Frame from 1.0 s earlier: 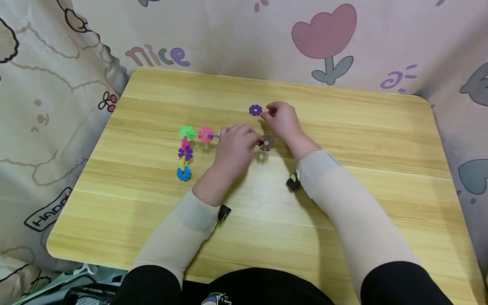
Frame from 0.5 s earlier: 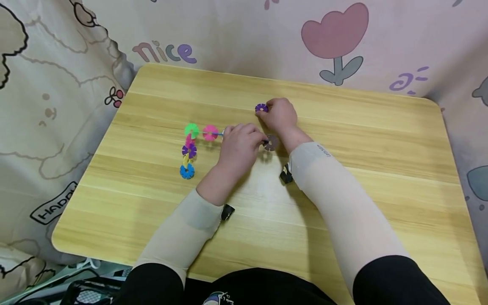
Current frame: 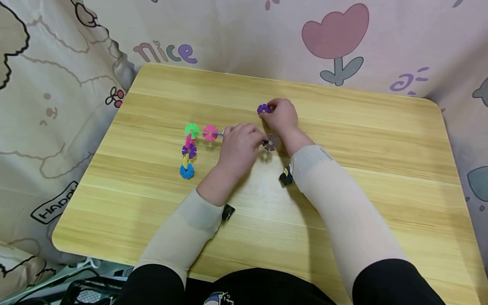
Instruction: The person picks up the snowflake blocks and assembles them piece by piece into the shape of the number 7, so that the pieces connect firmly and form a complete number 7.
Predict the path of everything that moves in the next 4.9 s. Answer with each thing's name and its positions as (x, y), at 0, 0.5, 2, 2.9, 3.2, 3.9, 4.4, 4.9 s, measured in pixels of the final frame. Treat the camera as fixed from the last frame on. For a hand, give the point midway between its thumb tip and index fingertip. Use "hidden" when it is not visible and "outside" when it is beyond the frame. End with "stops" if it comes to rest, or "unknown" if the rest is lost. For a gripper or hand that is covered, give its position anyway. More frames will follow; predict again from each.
purple snowflake block: (264, 109) (270, 114) (285, 137) (286, 140) (289, 152) (306, 173) (309, 183) (305, 199)
multicolored snowflake block chain: (210, 133) (211, 133) (208, 136) (209, 132) (217, 130) (241, 122) (247, 123) (260, 114)
left hand: (260, 138) (261, 138) (257, 136) (261, 135) (266, 143) (225, 130) (199, 126) (209, 107)
right hand: (260, 107) (270, 109) (285, 137) (283, 140) (281, 142) (291, 162) (296, 170) (288, 176)

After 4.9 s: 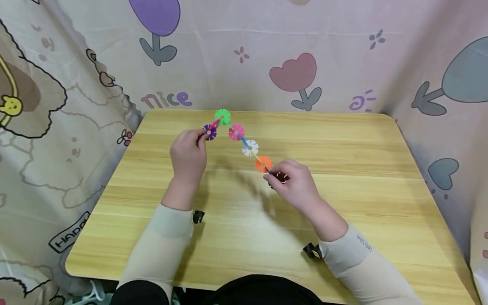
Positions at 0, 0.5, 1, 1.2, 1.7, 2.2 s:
purple snowflake block: (280, 195) (276, 208) (273, 218) (272, 223) (278, 228) (280, 230)
multicolored snowflake block chain: (237, 132) (256, 136) (270, 144) (274, 149) (277, 158) (279, 163)
left hand: (200, 131) (221, 122) (242, 126) (247, 130) (252, 139) (251, 146)
right hand: (264, 178) (267, 189) (271, 199) (271, 202) (276, 206) (282, 209)

